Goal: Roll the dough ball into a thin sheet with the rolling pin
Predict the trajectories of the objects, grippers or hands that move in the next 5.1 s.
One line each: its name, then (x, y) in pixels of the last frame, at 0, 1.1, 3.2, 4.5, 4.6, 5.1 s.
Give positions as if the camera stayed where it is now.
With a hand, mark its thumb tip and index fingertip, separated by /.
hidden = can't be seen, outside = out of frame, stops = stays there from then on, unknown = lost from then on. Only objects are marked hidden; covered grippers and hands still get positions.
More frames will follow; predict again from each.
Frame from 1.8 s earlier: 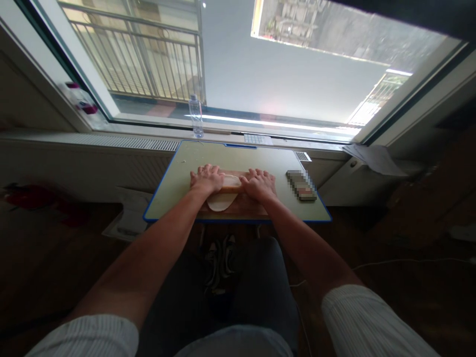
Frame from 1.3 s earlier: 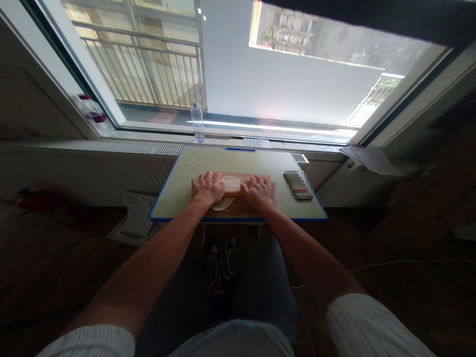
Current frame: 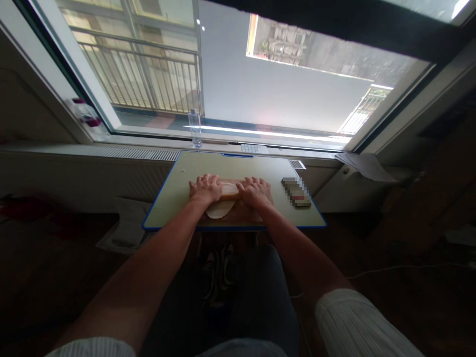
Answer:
wooden rolling pin: (229, 197) (230, 190) (230, 198) (229, 189) stops
left hand: (221, 182)/(218, 178) (216, 163)/(215, 165) (219, 186)/(217, 186) (214, 167)/(213, 171) stops
right hand: (238, 183)/(245, 179) (238, 168)/(246, 169) (240, 187)/(246, 186) (232, 171)/(239, 173) stops

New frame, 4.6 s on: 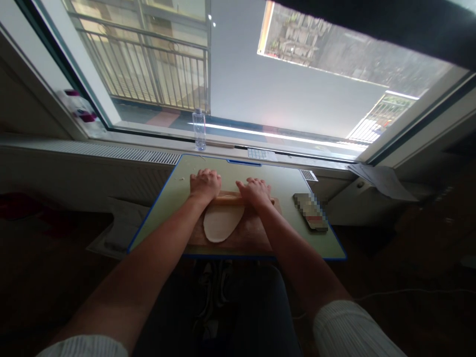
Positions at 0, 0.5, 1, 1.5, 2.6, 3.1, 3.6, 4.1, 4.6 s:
left hand: (218, 175)/(216, 178) (219, 175)/(217, 178) (221, 188)/(219, 190) (221, 185)/(218, 188) (224, 197)/(222, 191) (224, 193)/(223, 191) stops
right hand: (238, 181)/(246, 183) (239, 180)/(246, 183) (252, 191)/(256, 187) (295, 199)/(303, 193) (300, 205)/(310, 199) (299, 202)/(307, 196) (293, 199)/(300, 193) (299, 201)/(307, 196) (298, 201)/(305, 197)

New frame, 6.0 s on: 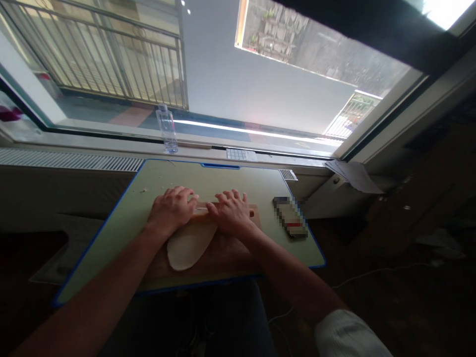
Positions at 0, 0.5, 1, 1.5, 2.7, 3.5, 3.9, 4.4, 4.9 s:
wooden rolling pin: (207, 215) (201, 222) (200, 230) (207, 207) (207, 215) (208, 206) (206, 200) (208, 206) (205, 216)
flattened white dough: (191, 239) (190, 245) (192, 240) (201, 219) (196, 229) stops
wooden cutting board: (207, 242) (207, 242) (206, 239) (212, 216) (207, 227) stops
left hand: (196, 197)/(192, 195) (191, 203)/(189, 200) (180, 211)/(183, 207) (189, 190)/(189, 187) (189, 199)/(192, 196) (190, 184)/(187, 188) (190, 175)/(186, 180) (190, 186)/(188, 189) (191, 204)/(192, 196)
right hand: (208, 204)/(215, 199) (208, 208)/(217, 199) (214, 220)/(225, 206) (220, 194)/(228, 191) (212, 203)/(218, 201) (208, 187)/(216, 182) (207, 181)/(217, 180) (209, 189)/(219, 183) (211, 207)/(221, 198)

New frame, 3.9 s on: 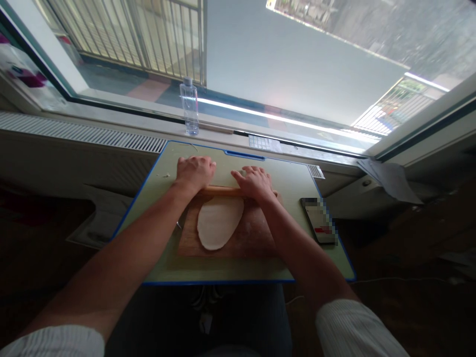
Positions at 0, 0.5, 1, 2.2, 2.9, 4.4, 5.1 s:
wooden rolling pin: (229, 191) (231, 198) (229, 209) (211, 202) (211, 199) (233, 216) (242, 202)
left hand: (215, 163)/(209, 168) (215, 175)/(211, 177) (217, 196)/(216, 186) (199, 194)/(197, 185) (198, 192)/(199, 182) (230, 190)/(229, 180) (243, 177)/(240, 174)
right hand: (232, 171)/(241, 170) (234, 181)/(243, 174) (237, 201)/(246, 192) (222, 184)/(227, 175) (220, 179)/(229, 169) (243, 214)/(251, 199) (256, 196)/(261, 190)

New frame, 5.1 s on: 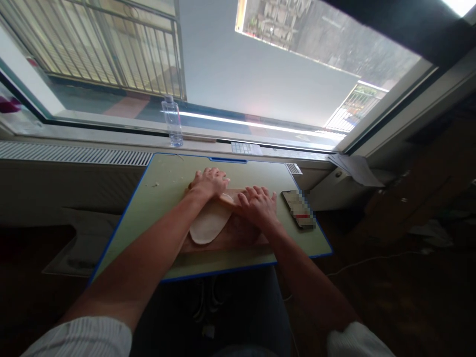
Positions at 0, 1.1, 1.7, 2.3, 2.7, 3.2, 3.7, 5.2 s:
wooden rolling pin: (230, 201) (230, 206) (217, 217) (218, 207) (219, 201) (220, 195) (220, 199) (218, 223)
left hand: (229, 179)/(226, 177) (189, 209)/(187, 194) (187, 201)/(191, 198) (206, 185)/(204, 183) (204, 174)/(201, 177) (203, 168)/(201, 171) (206, 174)/(203, 176) (197, 210)/(199, 197)
right hand: (241, 193)/(246, 189) (243, 217)/(242, 212) (233, 222)/(232, 216) (226, 194)/(233, 187) (228, 179)/(235, 182) (231, 170)/(237, 175) (228, 178)/(236, 178) (224, 205)/(227, 191)

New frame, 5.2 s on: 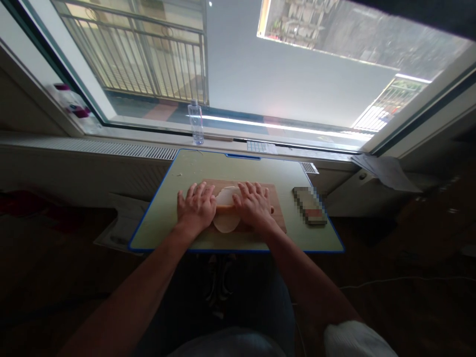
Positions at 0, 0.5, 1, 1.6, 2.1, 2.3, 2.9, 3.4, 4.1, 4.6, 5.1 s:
wooden rolling pin: (230, 210) (230, 206) (230, 201) (231, 196) (232, 192) (231, 191) (233, 188) (232, 191) (228, 203) (231, 201) (234, 197)
left hand: (212, 197)/(214, 186) (215, 189)/(216, 182) (217, 184)/(217, 179) (215, 176)/(214, 178) (214, 170)/(213, 173) (214, 167)/(212, 172) (216, 161)/(214, 163) (218, 167)/(216, 170) (215, 192)/(215, 188) (217, 204)/(221, 198) (224, 188)/(222, 182)
right hand: (235, 195)/(239, 183) (233, 189)/(239, 181) (233, 184)/(239, 183) (232, 177)/(240, 179) (232, 170)/(241, 177) (233, 167)/(241, 174) (236, 160)/(242, 168) (235, 165)/(242, 171) (237, 203)/(240, 199) (244, 206)/(247, 200) (246, 191)/(252, 183)

